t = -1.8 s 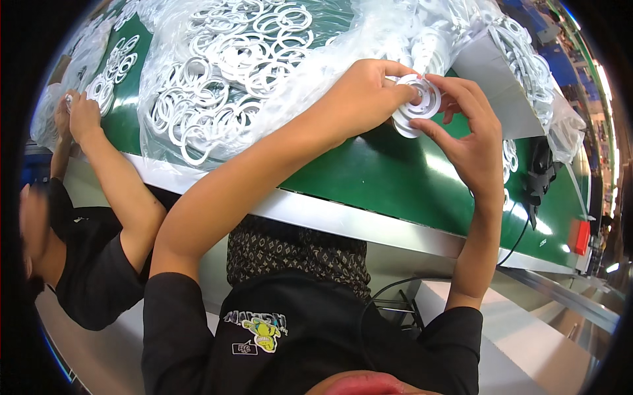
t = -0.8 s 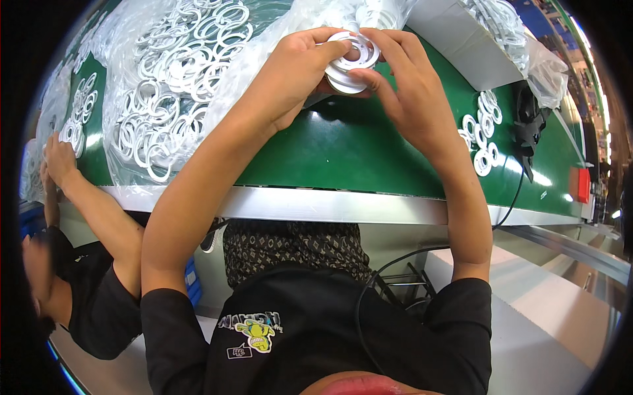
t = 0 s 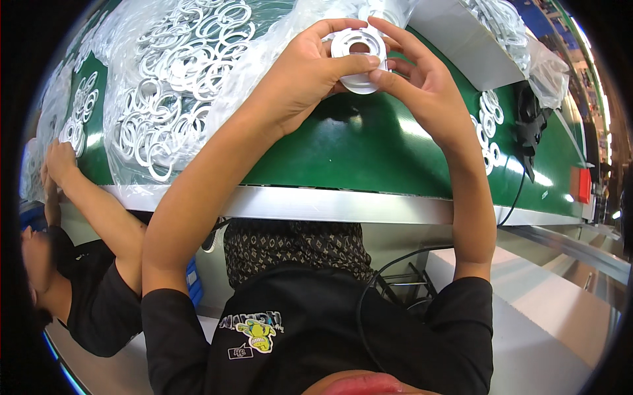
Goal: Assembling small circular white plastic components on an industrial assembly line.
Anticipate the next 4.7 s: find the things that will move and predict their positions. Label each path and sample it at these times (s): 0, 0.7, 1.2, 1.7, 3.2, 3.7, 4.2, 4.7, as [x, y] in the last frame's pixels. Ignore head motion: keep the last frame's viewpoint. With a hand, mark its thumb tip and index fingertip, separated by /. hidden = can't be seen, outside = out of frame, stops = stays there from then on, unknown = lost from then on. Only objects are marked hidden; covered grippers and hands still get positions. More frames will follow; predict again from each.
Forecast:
white plastic ring assembly: [359, 58] [361, 55] [391, 58] [396, 60] [373, 57] [381, 57] [378, 52] [402, 34]
left hand: [374, 61]/[364, 35] [370, 36]/[374, 28] [368, 40]/[372, 36] [374, 47]/[378, 43] [370, 43]/[371, 39] [377, 53]/[368, 49] [376, 46]/[366, 45] [336, 51]/[370, 65]
right hand: [371, 72]/[366, 27] [374, 61]/[370, 39] [399, 48]/[394, 33] [403, 49]/[396, 37] [383, 48]/[381, 42] [391, 58]/[392, 49] [388, 55]/[391, 50] [417, 42]/[408, 55]

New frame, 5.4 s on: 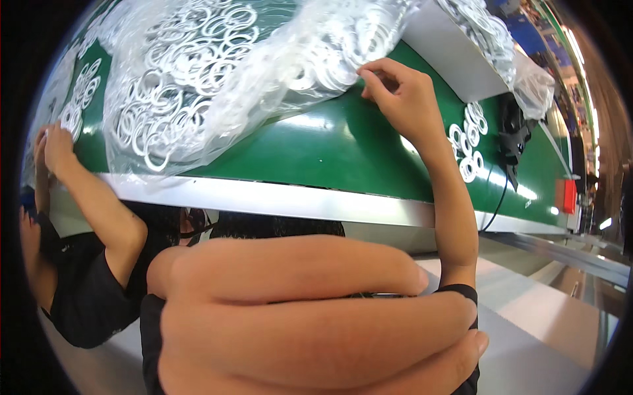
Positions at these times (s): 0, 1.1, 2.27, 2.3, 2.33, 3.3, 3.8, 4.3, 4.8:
white plastic ring assembly: hidden hidden [207, 11] [209, 15] [209, 20] [207, 27] [331, 71] [341, 67] [331, 63]
thin white plastic ring: hidden hidden hidden hidden hidden hidden [345, 58] [406, 76] hidden
left hand: [437, 332]/[440, 325] [202, 63]/[199, 50] [216, 9]/outside [210, 11]/outside [210, 12]/outside [209, 10]/outside [363, 61]/[370, 53] [348, 60]/[360, 48] [346, 49]/[354, 39]
right hand: [366, 75]/[363, 73] [366, 71]/[363, 69] [361, 77]/[360, 74] [361, 77]/[359, 74] [362, 77]/[360, 74] [359, 75]/[360, 71] [361, 67]/[358, 61] [400, 72]/[389, 47] [440, 85]/[434, 90]

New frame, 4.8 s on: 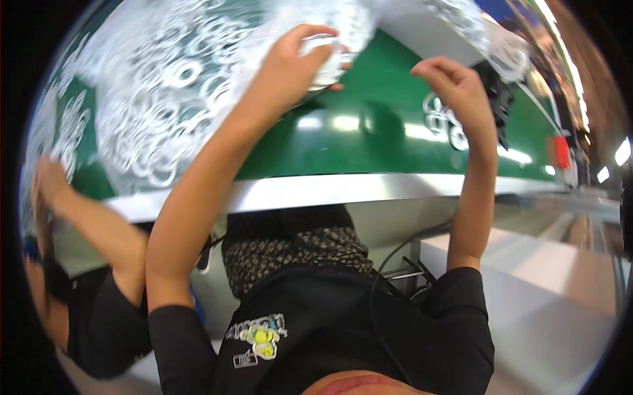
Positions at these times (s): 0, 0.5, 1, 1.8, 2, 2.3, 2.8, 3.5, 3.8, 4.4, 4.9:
white plastic ring assembly: [321, 61] [339, 67] [367, 103] [361, 98] [355, 98] [363, 100] [334, 87] [340, 77] [342, 74] [341, 76] [343, 82]
thin white plastic ring: hidden hidden hidden [391, 52] [389, 64] [399, 71] [356, 59] [344, 68] hidden hidden hidden
left hand: [334, 47]/[340, 37] [349, 51]/[350, 46] [372, 69]/[377, 84] [364, 68]/[374, 77] [361, 66]/[369, 78] [381, 59]/[382, 79] [335, 47]/[354, 57] [333, 45]/[354, 55] [335, 49]/[350, 57] [337, 49]/[349, 63] [341, 52]/[338, 73]
right hand: [423, 68]/[418, 73] [438, 134]/[448, 123] [367, 102]/[370, 71] [400, 42]/[394, 32] [389, 49]/[386, 41] [397, 53]/[389, 47] [351, 77]/[358, 43] [347, 86]/[352, 47] [345, 82]/[354, 44] [360, 57]/[351, 54] [358, 69]/[362, 76]

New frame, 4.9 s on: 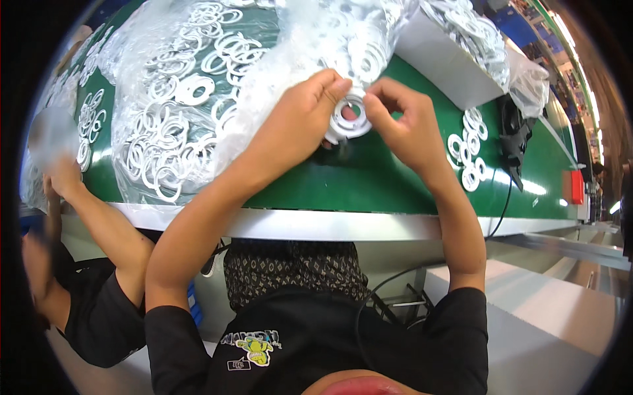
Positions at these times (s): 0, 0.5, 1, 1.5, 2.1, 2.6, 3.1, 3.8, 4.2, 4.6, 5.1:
white plastic ring assembly: [349, 115] [356, 115] [358, 91] [358, 110] [357, 108] [356, 103] [367, 100] [348, 97] [371, 86] [361, 113] [352, 125]
left hand: [348, 83]/[346, 104] [351, 85]/[346, 103] [352, 73]/[363, 77] [354, 89]/[359, 93] [346, 81]/[353, 89] [342, 79]/[350, 86] [354, 82]/[359, 88] [325, 76]/[331, 86] [339, 69]/[355, 77] [351, 81]/[360, 92] [357, 93]/[357, 105]
right hand: [365, 101]/[371, 108] [370, 97]/[366, 112] [375, 94]/[366, 110] [368, 96]/[362, 113] [370, 94]/[365, 105] [362, 91]/[365, 102] [376, 99]/[370, 102] [358, 100]/[356, 104] [384, 87]/[371, 87] [369, 92]/[369, 105] [364, 100]/[372, 117]

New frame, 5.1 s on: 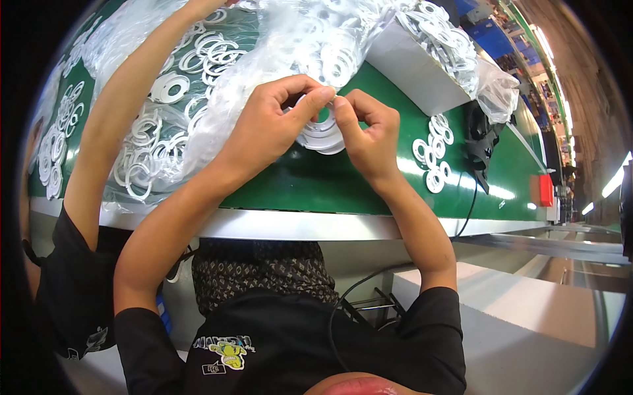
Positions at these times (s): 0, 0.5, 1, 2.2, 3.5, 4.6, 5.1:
white plastic ring assembly: [321, 126] [330, 126] [344, 102] [333, 106] [333, 104] [332, 105] [354, 88]
left hand: [329, 95]/[327, 107] [335, 98]/[332, 103] [336, 98]/[341, 88] [319, 85]/[329, 92] [315, 74]/[318, 96] [320, 89]/[324, 93] [328, 77]/[338, 84]
right hand: [335, 103]/[341, 120] [342, 100]/[347, 121] [346, 92]/[343, 77] [344, 84]/[349, 80] [343, 85]/[330, 100] [342, 97]/[334, 109] [361, 87]/[349, 91]

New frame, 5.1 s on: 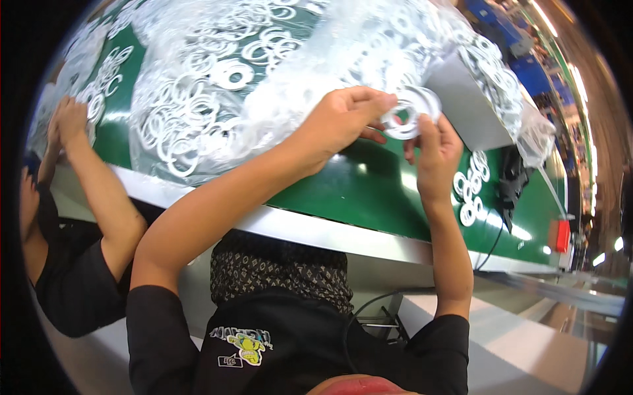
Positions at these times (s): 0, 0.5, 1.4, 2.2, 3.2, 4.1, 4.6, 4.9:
white plastic ring assembly: [409, 113] [394, 136] [384, 120] [333, 102] hidden hidden hidden hidden
wide white plastic disc with center hole: [231, 74] [231, 74] [231, 74] hidden [231, 72] [361, 134] [364, 131] [358, 157]
left hand: [392, 99]/[397, 106] [382, 112]/[376, 117] [364, 79]/[377, 93] [348, 23]/[350, 40] [245, 63]/[233, 52] [371, 79]/[393, 112] [376, 96]/[388, 110] [357, 138]/[370, 136]
right hand: [419, 114]/[407, 115] [400, 120]/[390, 136] [401, 118]/[393, 127] [370, 130]/[380, 150] [459, 143]/[474, 150] [394, 139]/[391, 120] [395, 136]/[387, 120] [270, 91]/[258, 82]

